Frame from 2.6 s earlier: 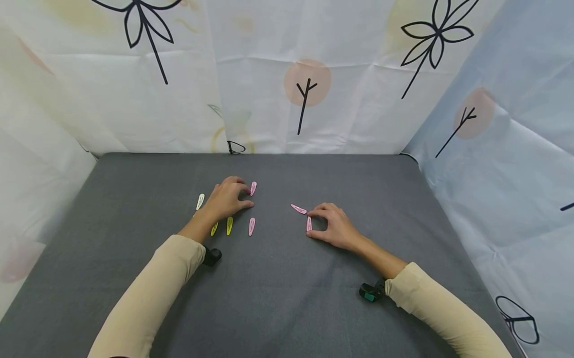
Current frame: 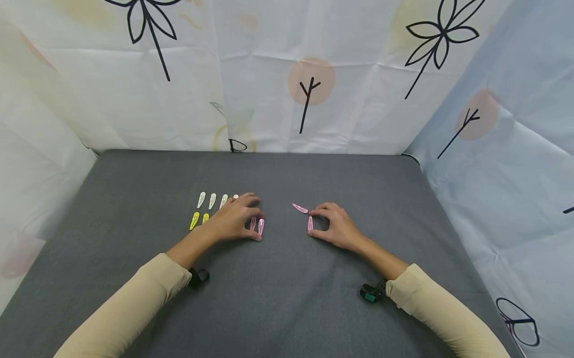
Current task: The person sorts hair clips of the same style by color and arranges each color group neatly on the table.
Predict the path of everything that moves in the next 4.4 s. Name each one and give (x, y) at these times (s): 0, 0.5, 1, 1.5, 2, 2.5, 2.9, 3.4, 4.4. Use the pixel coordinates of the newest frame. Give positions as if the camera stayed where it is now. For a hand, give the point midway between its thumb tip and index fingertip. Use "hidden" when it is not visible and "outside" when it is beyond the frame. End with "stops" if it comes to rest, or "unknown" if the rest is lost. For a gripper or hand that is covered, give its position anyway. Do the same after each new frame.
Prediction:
pink snap hair clip: (310, 224) (310, 224) (310, 224) (311, 223) (310, 222) (311, 221) (310, 222) (310, 221) (295, 222)
right hand: (308, 226) (308, 226) (308, 226) (308, 225) (315, 225) (315, 216) (312, 215) (308, 223) (292, 224)

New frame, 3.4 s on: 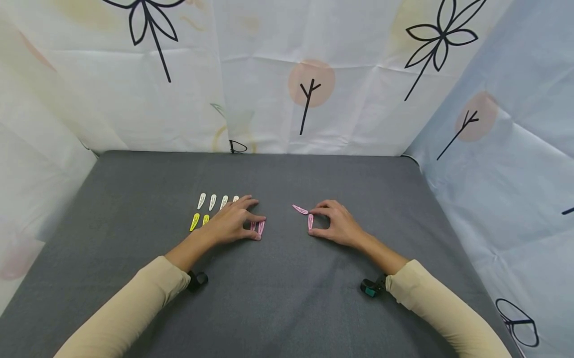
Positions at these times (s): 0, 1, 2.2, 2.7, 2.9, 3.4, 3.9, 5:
pink snap hair clip: (310, 222) (295, 223) (272, 227) stops
right hand: (308, 224) (293, 225) (268, 230) (284, 221) (293, 216) (303, 208) (303, 203) (295, 216)

